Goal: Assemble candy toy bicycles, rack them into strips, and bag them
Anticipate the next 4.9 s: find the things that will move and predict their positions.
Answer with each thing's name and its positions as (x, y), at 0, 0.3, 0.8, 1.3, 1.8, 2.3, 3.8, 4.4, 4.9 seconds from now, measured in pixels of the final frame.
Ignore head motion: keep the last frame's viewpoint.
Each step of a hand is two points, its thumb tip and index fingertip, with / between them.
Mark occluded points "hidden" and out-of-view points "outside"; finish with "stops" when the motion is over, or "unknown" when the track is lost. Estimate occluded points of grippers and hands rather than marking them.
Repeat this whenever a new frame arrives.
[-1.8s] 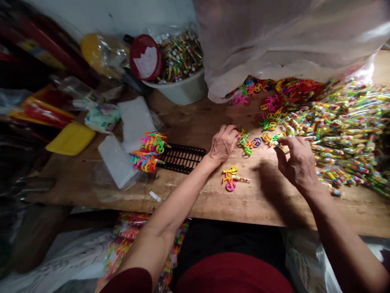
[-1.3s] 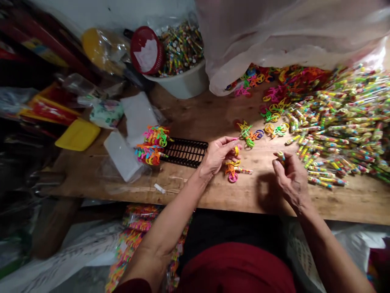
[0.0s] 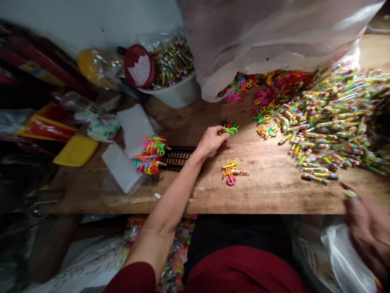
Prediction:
yellow toy bicycle with red and green wheels: (230, 129) (235, 149) (248, 156) (253, 165) (254, 167) (257, 170) (209, 176) stops
orange toy bicycle with blue and green wheels: (229, 126) (229, 126) (229, 126) (229, 126) (229, 126) (229, 126) (229, 120) (251, 169) (247, 159)
wrapped candy tube: hidden (248, 153) (259, 158) (260, 165) (261, 165) (261, 169) (208, 186) stops
left hand: (232, 135)/(230, 137) (238, 146)/(239, 144) (250, 152)/(251, 154) (258, 159)/(257, 163) (259, 160)/(257, 166) (264, 164)/(260, 168) (229, 127)/(230, 129) (253, 165)/(248, 165) (250, 157)/(245, 158)

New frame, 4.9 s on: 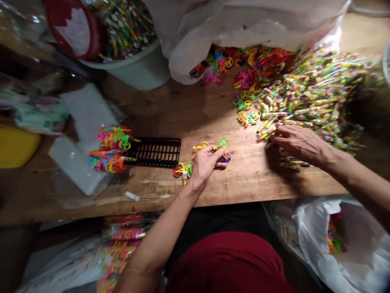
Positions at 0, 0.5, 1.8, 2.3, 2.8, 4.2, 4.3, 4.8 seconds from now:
orange toy bicycle with blue and green wheels: (223, 152) (227, 170) (239, 183) (240, 184) (201, 148) stops
green toy bicycle with yellow wheels: (249, 118) (249, 118) (249, 118) (249, 118) (249, 118) (245, 165) (247, 166) (249, 167)
wrapped candy tube: hidden (239, 165) (246, 180) (247, 181) (211, 150) (214, 148) stops
wrapped candy tube: hidden hidden hidden hidden (290, 166) (252, 167) stops
left hand: (228, 149)/(223, 150) (230, 167)/(232, 166) (241, 182)/(244, 182) (243, 182)/(239, 181) (199, 147)/(192, 128) (249, 165)/(247, 167) (250, 165)/(249, 167) (254, 170)/(255, 172)
right hand: (279, 141)/(277, 146) (240, 170)/(239, 165) (251, 185)/(247, 180) (251, 187)/(242, 183) (288, 173)/(287, 166) (254, 171)/(251, 166) (255, 171)/(252, 165) (258, 175)/(257, 169)

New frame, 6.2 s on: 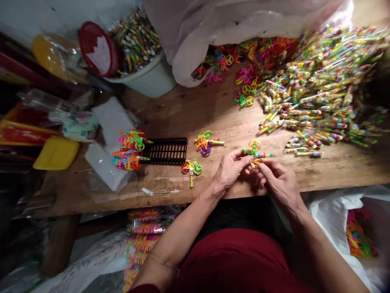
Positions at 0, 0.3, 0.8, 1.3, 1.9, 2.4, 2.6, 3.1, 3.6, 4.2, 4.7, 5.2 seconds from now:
green toy bicycle with yellow wheels: (253, 153) (246, 155) (208, 139) stops
green toy bicycle with pink and yellow wheels: (244, 99) (244, 99) (244, 99) (249, 99) (255, 141) (260, 151) (254, 149) (261, 159) (253, 149) (249, 157) (253, 163) (253, 165)
wrapped candy tube: (264, 155) (258, 153) (218, 143) stops
wrapped candy tube: hidden hidden (300, 153) (308, 157) (261, 150) (264, 152) (276, 146) (280, 146) (258, 152) (258, 159) (264, 164) (259, 163)
left hand: (257, 157)/(255, 157) (249, 153)/(244, 159) (203, 142)/(203, 138) (244, 109)/(246, 99) (261, 147)/(255, 143) (262, 158)/(264, 154) (257, 152)/(256, 154) (260, 162)/(256, 163) (260, 149)/(253, 150) (255, 155)/(256, 159) (256, 160)/(258, 164) (256, 163)/(258, 165)
right hand: (260, 165)/(256, 165) (247, 165)/(245, 164) (306, 162)/(305, 155) (304, 162)/(311, 149) (267, 153)/(265, 149) (269, 154)/(265, 150) (279, 153)/(277, 146) (282, 152)/(278, 146) (263, 160)/(263, 149) (261, 165)/(258, 157) (262, 168)/(262, 159) (263, 169)/(259, 162)

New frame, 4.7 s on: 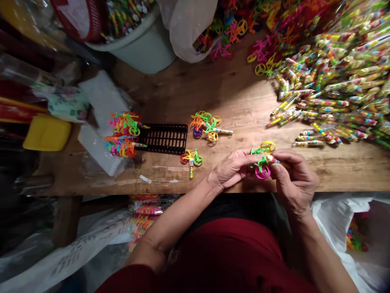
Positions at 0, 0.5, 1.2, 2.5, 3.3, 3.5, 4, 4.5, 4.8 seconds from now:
green toy bicycle with pink and yellow wheels: (263, 160) (262, 162) (251, 156) (210, 138) stops
pink toy bicycle with red wheels: hidden hidden hidden (254, 84) (249, 120) (260, 134) (267, 150) (263, 159) (259, 165)
wrapped candy tube: (272, 160) (267, 159) (267, 157) (218, 143) stops
wrapped candy tube: hidden hidden hidden (302, 145) (274, 142) (288, 134) (273, 146) (266, 155) (261, 164)
left hand: (266, 157)/(266, 160) (265, 159)/(266, 161) (256, 152)/(249, 149) (252, 85)/(255, 77) (255, 118)/(252, 118) (266, 132)/(264, 131) (276, 150)/(268, 150) (272, 158)/(263, 158) (269, 166)/(256, 166)
right hand: (271, 165)/(273, 156) (271, 166)/(269, 158) (271, 165)/(267, 150) (298, 152)/(300, 140) (278, 142)/(282, 141) (287, 139)/(289, 134) (276, 152)/(274, 146) (275, 161)/(265, 156) (268, 170)/(258, 165)

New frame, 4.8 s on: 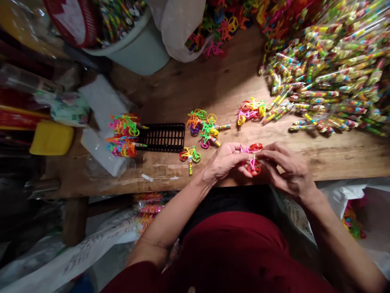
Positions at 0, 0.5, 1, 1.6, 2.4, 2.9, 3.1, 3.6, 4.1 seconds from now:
pink toy bicycle with red wheels: (253, 159) (198, 126) (202, 135) stops
pink toy bicycle with red and yellow wheels: (246, 113) (246, 113) (243, 112) (263, 129) (250, 128) (253, 134) (254, 136) (257, 144) (262, 146)
wrapped candy tube: (253, 157) (210, 133) (211, 134) stops
wrapped candy tube: hidden (293, 128) (279, 124) (268, 135) (265, 140) (279, 140) (271, 138) (264, 147) (267, 150)
left hand: (261, 158)/(250, 159) (211, 116)/(203, 112) (245, 119)/(238, 114) (258, 118)/(264, 131) (255, 132)/(253, 131) (255, 133)/(253, 135) (258, 138)/(255, 140) (263, 144)/(260, 148) (265, 148)/(265, 151)
right hand: (261, 162)/(251, 158) (294, 137)/(288, 128) (275, 132)/(276, 122) (269, 136)/(261, 130) (260, 139)/(258, 141) (277, 144)/(271, 131) (270, 143)/(271, 135) (265, 152)/(260, 146) (269, 155)/(267, 148)

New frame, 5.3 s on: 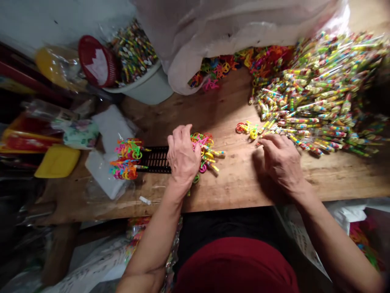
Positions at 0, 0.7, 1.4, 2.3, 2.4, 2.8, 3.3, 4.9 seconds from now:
pink toy bicycle with red and yellow wheels: (203, 151) (216, 156) (216, 156) (216, 156) (216, 156) (216, 156) (216, 156) hidden
yellow toy bicycle with green handlebar: (247, 129) (244, 131) (248, 147) (251, 153) (251, 153) (255, 152) (252, 156) (207, 148)
wrapped candy tube: (259, 144) (260, 164) (257, 151) (258, 154) (258, 154) (262, 153) (266, 159) (229, 162)
left hand: (197, 143)/(195, 128) (249, 138)/(242, 135) (254, 140)/(250, 148) (252, 146)/(251, 152) (253, 146)/(251, 152) (257, 145)/(254, 151) (254, 145)/(253, 154) (206, 105)/(211, 102)
right hand: (267, 148)/(259, 144) (265, 168)/(263, 164) (258, 156)/(256, 149) (257, 157)/(254, 152) (258, 158)/(255, 152) (261, 159)/(257, 152) (261, 163)/(260, 155) (267, 135)/(257, 132)

